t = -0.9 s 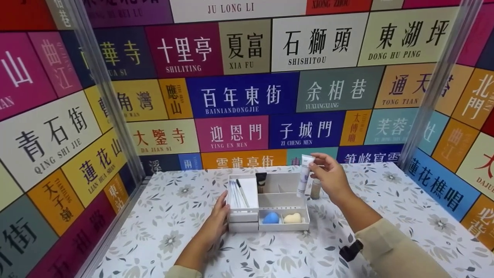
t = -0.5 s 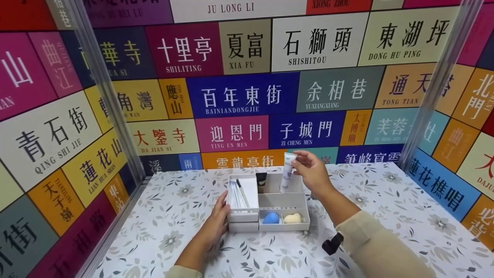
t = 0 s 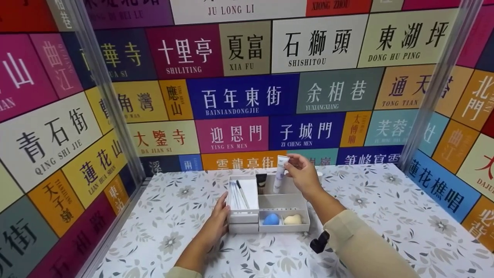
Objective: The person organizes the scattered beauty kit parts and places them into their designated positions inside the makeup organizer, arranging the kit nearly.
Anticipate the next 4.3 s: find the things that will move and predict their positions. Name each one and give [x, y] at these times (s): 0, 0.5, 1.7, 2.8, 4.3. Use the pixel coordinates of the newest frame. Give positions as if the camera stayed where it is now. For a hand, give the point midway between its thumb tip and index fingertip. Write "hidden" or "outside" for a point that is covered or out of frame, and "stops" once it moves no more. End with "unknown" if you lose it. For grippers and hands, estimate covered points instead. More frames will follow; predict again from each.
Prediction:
white cosmetic tube: [280, 171] [274, 182] stops
right hand: [290, 156] [282, 170] [287, 172] [320, 176] [321, 176]

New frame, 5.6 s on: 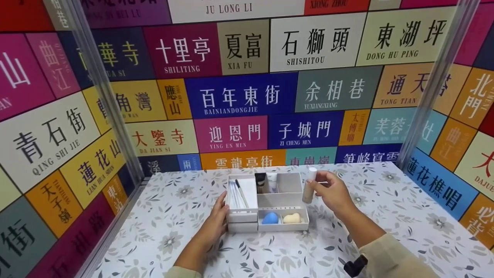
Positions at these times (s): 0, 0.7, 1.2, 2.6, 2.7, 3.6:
beige foundation bottle with white cap: [309, 185] [296, 180] [293, 175] [289, 183] stops
right hand: [314, 173] [301, 168] [297, 165] [293, 171] stops

